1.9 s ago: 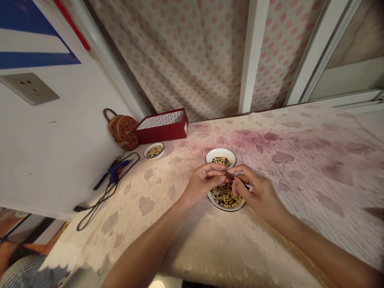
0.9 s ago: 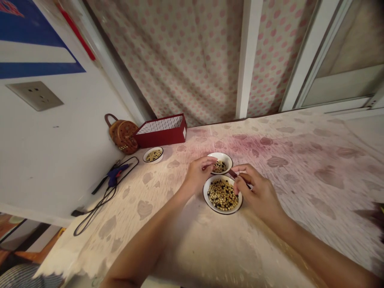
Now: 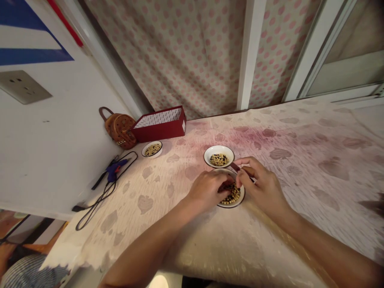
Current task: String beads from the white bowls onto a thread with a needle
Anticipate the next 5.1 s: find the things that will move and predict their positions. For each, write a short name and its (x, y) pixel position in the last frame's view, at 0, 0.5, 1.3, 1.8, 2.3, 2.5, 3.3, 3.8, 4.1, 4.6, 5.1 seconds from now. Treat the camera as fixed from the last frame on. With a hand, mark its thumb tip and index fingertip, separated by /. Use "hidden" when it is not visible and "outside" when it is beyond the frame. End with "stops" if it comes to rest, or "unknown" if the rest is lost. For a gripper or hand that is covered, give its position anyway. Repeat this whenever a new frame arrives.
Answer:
small dark red handled tool: (237, 169) (237, 169) (230, 173) (230, 173) (235, 171) (237, 168) (231, 152) (237, 154) (237, 155) (235, 158) (228, 163)
left hand: (227, 190)/(235, 187) (227, 182)/(233, 179) (225, 170)/(223, 164) (226, 170)/(223, 164) (220, 161)/(219, 159) (216, 158)/(219, 155) (220, 175)/(229, 178) (219, 198)/(220, 188) (220, 188)/(223, 188) (220, 184)/(223, 185) (223, 167)/(220, 165)
right hand: (240, 173)/(235, 166) (239, 172)/(234, 166) (234, 176)/(228, 169) (233, 176)/(227, 169) (236, 173)/(232, 168) (238, 170)/(234, 165) (231, 153)/(229, 150) (237, 157)/(236, 152) (238, 158)/(236, 153) (236, 160)/(234, 155) (230, 166)/(224, 159)

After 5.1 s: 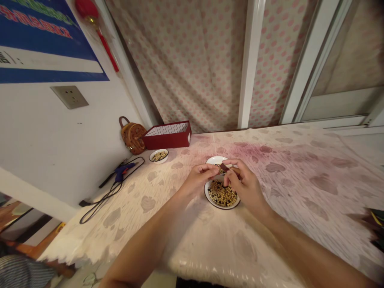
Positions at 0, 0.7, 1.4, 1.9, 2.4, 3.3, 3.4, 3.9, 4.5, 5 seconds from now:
small dark red handled tool: (226, 169) (225, 170) (225, 170) (226, 171) (235, 164) (235, 165) (234, 165) (233, 166) (226, 170) (225, 171)
left hand: (221, 171)/(220, 171) (222, 172)/(220, 171) (223, 173)/(221, 173) (220, 170)/(219, 170) (220, 172)/(222, 170) (227, 200)/(229, 196) (223, 193)/(227, 191) (221, 191)/(225, 193) (225, 177)/(222, 176) (224, 176)/(220, 174)
right hand: (228, 171)/(223, 165) (228, 173)/(222, 168) (227, 173)/(223, 167) (229, 173)/(225, 169) (237, 167)/(233, 163) (238, 168)/(233, 162) (237, 168)/(233, 162) (236, 168)/(232, 163) (229, 171)/(223, 168) (229, 172)/(221, 170)

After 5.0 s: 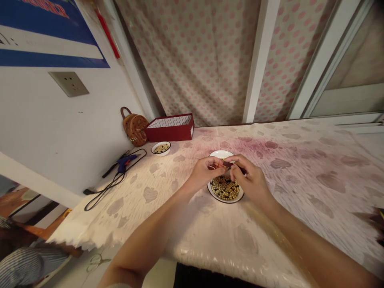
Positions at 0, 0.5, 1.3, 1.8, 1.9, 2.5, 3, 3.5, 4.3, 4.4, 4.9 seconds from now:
small dark red handled tool: (230, 165) (231, 163) (238, 161) (237, 161) (236, 161) (232, 163) (229, 166) (232, 164) (236, 161) stops
left hand: (228, 170)/(224, 168) (223, 165)/(221, 164) (223, 185)/(223, 184) (227, 185)/(226, 184) (227, 187)/(227, 186) (226, 174)/(224, 172) (223, 171)/(221, 170) (219, 162)/(219, 162) (222, 182)/(224, 183) (224, 183)/(225, 183) (223, 181)/(227, 181)
right hand: (233, 166)/(226, 164) (235, 165)/(228, 162) (240, 162)/(234, 158) (240, 162)/(233, 158) (240, 162)/(233, 158) (236, 164)/(229, 161) (230, 168)/(223, 166) (234, 165)/(228, 162) (239, 163)/(233, 160) stops

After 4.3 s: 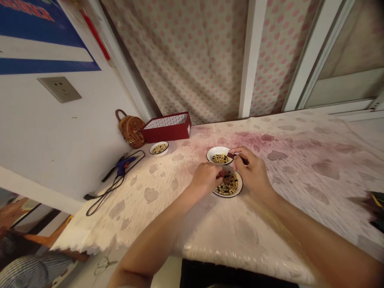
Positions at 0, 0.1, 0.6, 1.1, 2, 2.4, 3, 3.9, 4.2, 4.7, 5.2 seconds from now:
small dark red handled tool: (233, 156) (233, 156) (233, 157) (228, 161) (233, 156) (233, 157) (230, 158) (227, 162) (232, 157) stops
left hand: (221, 178)/(223, 179) (223, 179)/(224, 179) (221, 177)/(225, 176) (222, 166)/(221, 163) (218, 160)/(218, 156) (220, 182)/(219, 178) (221, 172)/(225, 167) (221, 166)/(222, 153) (217, 157)/(219, 148) (226, 181)/(228, 178) (222, 173)/(227, 172)
right hand: (237, 158)/(230, 155) (236, 158)/(230, 155) (236, 159)/(229, 155) (231, 161)/(223, 159) (235, 157)/(229, 155) (236, 158)/(229, 155) (234, 159)/(227, 157) (230, 162)/(223, 160) (235, 158)/(228, 156) stops

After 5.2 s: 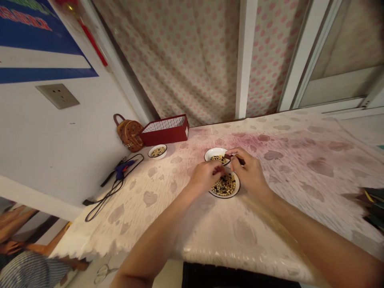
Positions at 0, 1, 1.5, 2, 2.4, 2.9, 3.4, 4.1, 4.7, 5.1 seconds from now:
left hand: (220, 174)/(225, 173) (222, 164)/(219, 155) (222, 164)/(218, 154) (221, 164)/(218, 154) (216, 158)/(218, 151) (221, 183)/(226, 176) (219, 176)/(226, 171) (219, 169)/(222, 157) (219, 166)/(220, 155) (214, 160)/(215, 150)
right hand: (234, 159)/(227, 156) (227, 162)/(221, 160) (227, 162)/(221, 160) (227, 162)/(221, 159) (231, 159)/(226, 156) (233, 158)/(228, 155) (232, 158)/(227, 155) (228, 162)/(222, 160) (226, 162)/(220, 161) (231, 159)/(226, 157)

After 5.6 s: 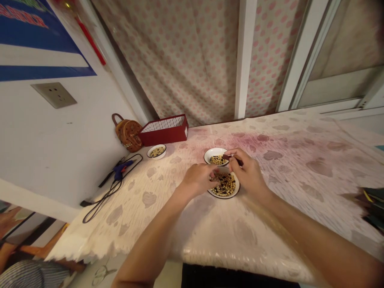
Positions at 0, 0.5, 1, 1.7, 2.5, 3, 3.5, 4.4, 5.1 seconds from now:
left hand: (217, 183)/(220, 176) (218, 181)/(224, 176) (219, 175)/(225, 168) (221, 168)/(219, 159) (215, 162)/(215, 154) (221, 183)/(227, 176) (222, 182)/(227, 178) (221, 166)/(218, 158) (220, 164)/(217, 157)
right hand: (232, 159)/(226, 156) (231, 159)/(225, 156) (230, 160)/(224, 158) (225, 163)/(219, 161) (230, 160)/(224, 157) (231, 159)/(225, 156) (231, 159)/(225, 157) (227, 162)/(221, 160) (227, 161)/(222, 160)

